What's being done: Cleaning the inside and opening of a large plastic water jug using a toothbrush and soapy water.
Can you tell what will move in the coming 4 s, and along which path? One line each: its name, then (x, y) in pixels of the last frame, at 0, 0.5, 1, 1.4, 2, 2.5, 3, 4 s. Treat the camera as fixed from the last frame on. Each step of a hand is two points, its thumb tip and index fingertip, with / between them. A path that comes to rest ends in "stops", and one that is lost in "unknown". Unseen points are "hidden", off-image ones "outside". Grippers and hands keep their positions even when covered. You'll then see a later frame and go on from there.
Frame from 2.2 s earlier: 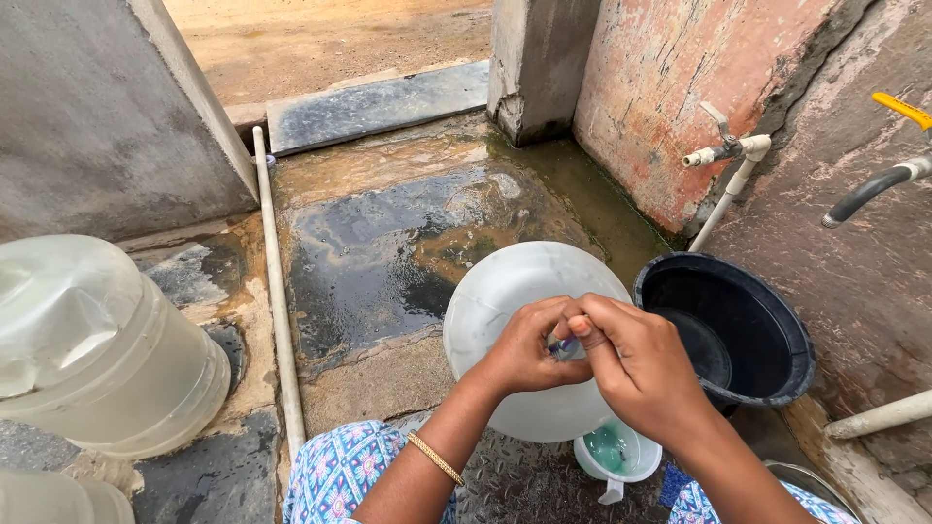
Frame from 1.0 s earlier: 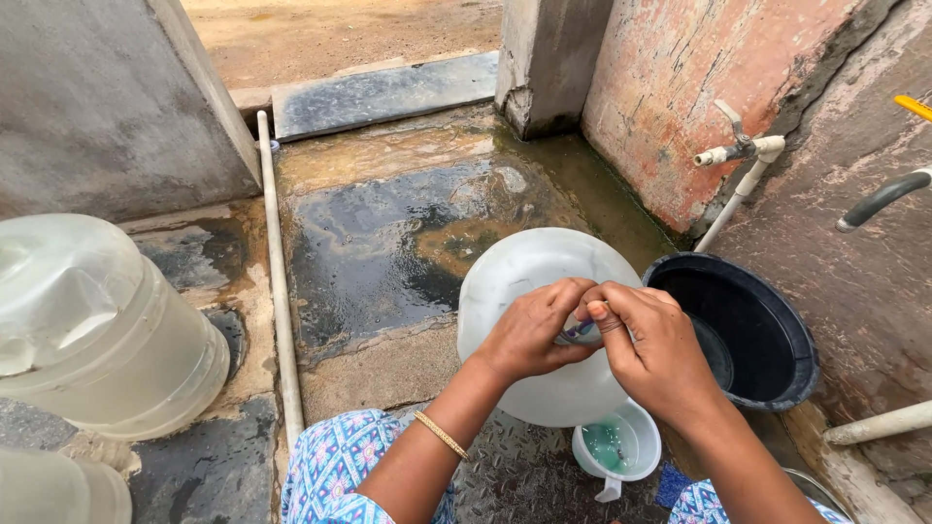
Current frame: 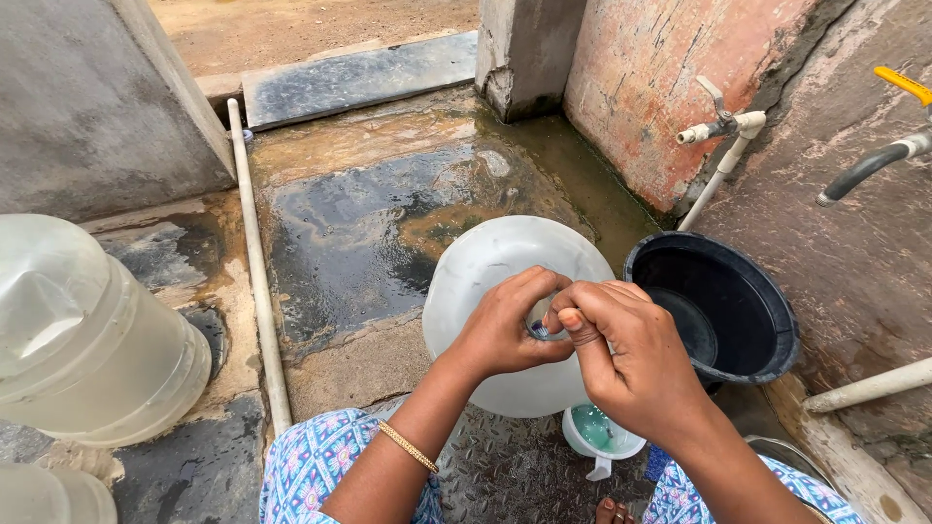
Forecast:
purple and teal toothbrush: (550, 326) (554, 304) (576, 314) (567, 318) (551, 323) (540, 327) (556, 317) (553, 326)
left hand: (577, 343)/(567, 299) (564, 303)/(543, 253) (584, 336)/(574, 292) (575, 322)/(559, 282) (574, 324)/(550, 266) (555, 351)/(569, 285) (566, 332)/(571, 285) (568, 345)/(569, 296)
right hand: (568, 313)/(565, 319) (560, 286)/(560, 296) (575, 296)/(569, 299) (585, 303)/(577, 306) (559, 326)/(555, 322) (544, 323)/(547, 322) (577, 302)/(566, 307) (563, 319)/(562, 316)

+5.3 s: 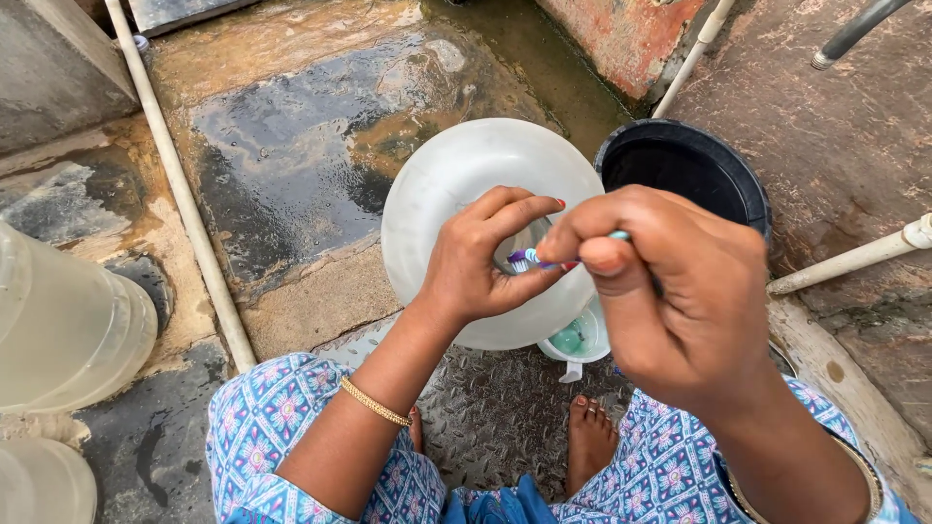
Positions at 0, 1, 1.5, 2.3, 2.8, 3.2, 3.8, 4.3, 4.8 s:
purple and teal toothbrush: (559, 255) (479, 194) (440, 187) (454, 178) (456, 173) (452, 172) (439, 167) (435, 180) (430, 173)
large translucent plastic water jug: (494, 233) (460, 211) (458, 200) (448, 211) (435, 227) (432, 221) (419, 203) (407, 203) (405, 217)
left hand: (557, 256)/(545, 212) (505, 193)/(510, 192) (482, 184)/(497, 185) (482, 182)/(494, 182) (483, 180)/(491, 181) (477, 176)/(484, 180) (462, 172)/(471, 172) (457, 182)/(465, 181) (452, 180)/(462, 183)
right hand: (556, 236)/(548, 240) (584, 348)/(577, 343) (575, 350)/(570, 349) (580, 355)/(573, 352) (612, 332)/(610, 324) (711, 355)/(714, 348) (545, 343)/(552, 333) (541, 331)/(547, 316) (547, 334)/(549, 322)

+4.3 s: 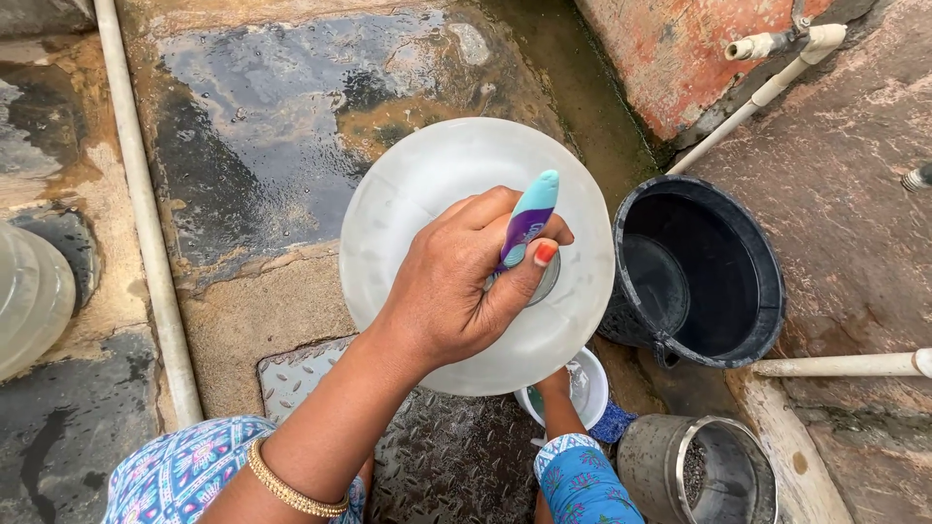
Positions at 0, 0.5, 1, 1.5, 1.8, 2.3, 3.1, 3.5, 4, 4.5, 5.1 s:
purple and teal toothbrush: (520, 234) (520, 228) (535, 229) (567, 244) (611, 256) (589, 296) (728, 446) (608, 328) (677, 355) (600, 340) (581, 324)
large translucent plastic water jug: (476, 256) (472, 278) (480, 302) (496, 311) (503, 311) (487, 312) (519, 314) (519, 322) (537, 324) (534, 324) (521, 323)
left hand: (555, 248)/(557, 242) (553, 250)/(556, 247) (573, 253)/(573, 246) (600, 269)/(597, 263) (618, 284)/(610, 268) (603, 317)/(607, 264) (624, 337)/(602, 275) (603, 327)/(608, 250) (630, 328)/(618, 273) (618, 319)/(601, 259) (593, 338)/(596, 258)
right hand: (530, 356)/(539, 341) (542, 368)/(546, 354) (600, 376)/(605, 371) (752, 445)/(756, 433) (857, 385)/(853, 296) (602, 287)/(592, 254) (767, 425)/(723, 383) (587, 337)/(598, 324) (714, 337)/(700, 312) (628, 345)/(614, 325) (568, 327)/(567, 306)

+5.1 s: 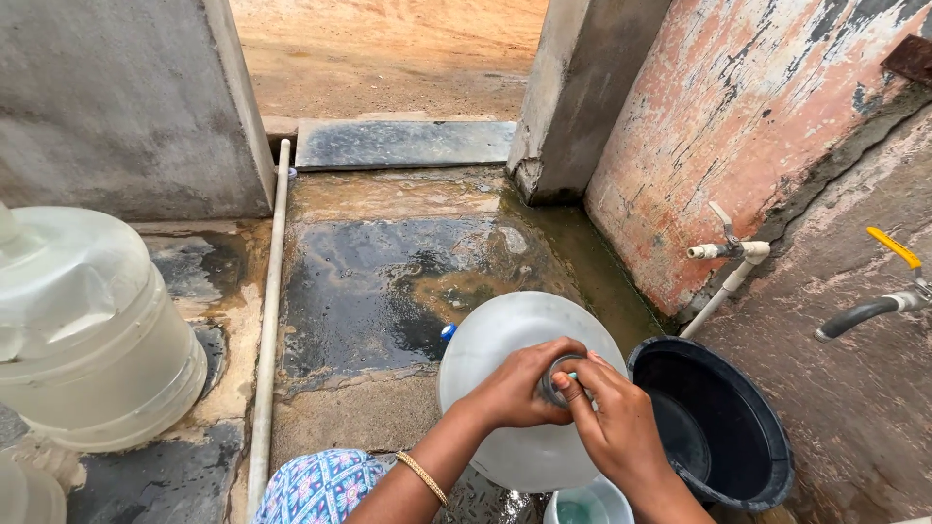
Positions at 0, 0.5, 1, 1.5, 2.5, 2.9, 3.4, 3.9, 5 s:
purple and teal toothbrush: (566, 380) (580, 392) (566, 394) (588, 395) (641, 398) (584, 387) hidden hidden (584, 397)
large translucent plastic water jug: (533, 390) (523, 388) (530, 386) (549, 384) (547, 378) (546, 380) (551, 381) (558, 393) (556, 401)
left hand: (580, 403)/(578, 349) (592, 403)/(586, 368) (594, 404)/(584, 371) (587, 399)/(575, 354) (591, 411)/(600, 358) (597, 420)/(602, 364) (597, 420)/(595, 356) (602, 435)/(591, 384) (605, 456)/(608, 394)
right hand: (558, 378)/(559, 372) (596, 383)/(588, 378) (590, 394)/(587, 392) (566, 374)/(573, 378) (645, 378)/(635, 381) (603, 382)/(607, 389) (572, 381)/(581, 387) (572, 401)/(580, 399) (576, 385)/(581, 399)

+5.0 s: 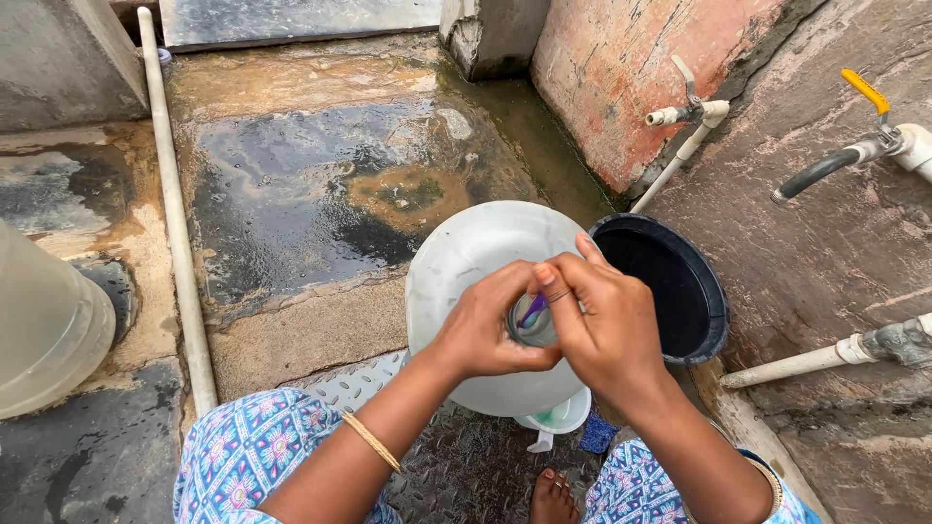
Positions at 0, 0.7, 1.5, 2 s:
purple and teal toothbrush: (536, 304) (559, 273) (542, 271) (519, 308)
large translucent plastic water jug: (505, 309) (492, 301) (480, 294) (497, 295)
left hand: (559, 357)/(561, 293) (562, 333)/(552, 270) (541, 325)/(534, 270) (544, 329)/(549, 274)
right hand: (526, 292)/(532, 306) (560, 252)/(545, 267) (545, 244)/(535, 260) (531, 303)/(537, 290)

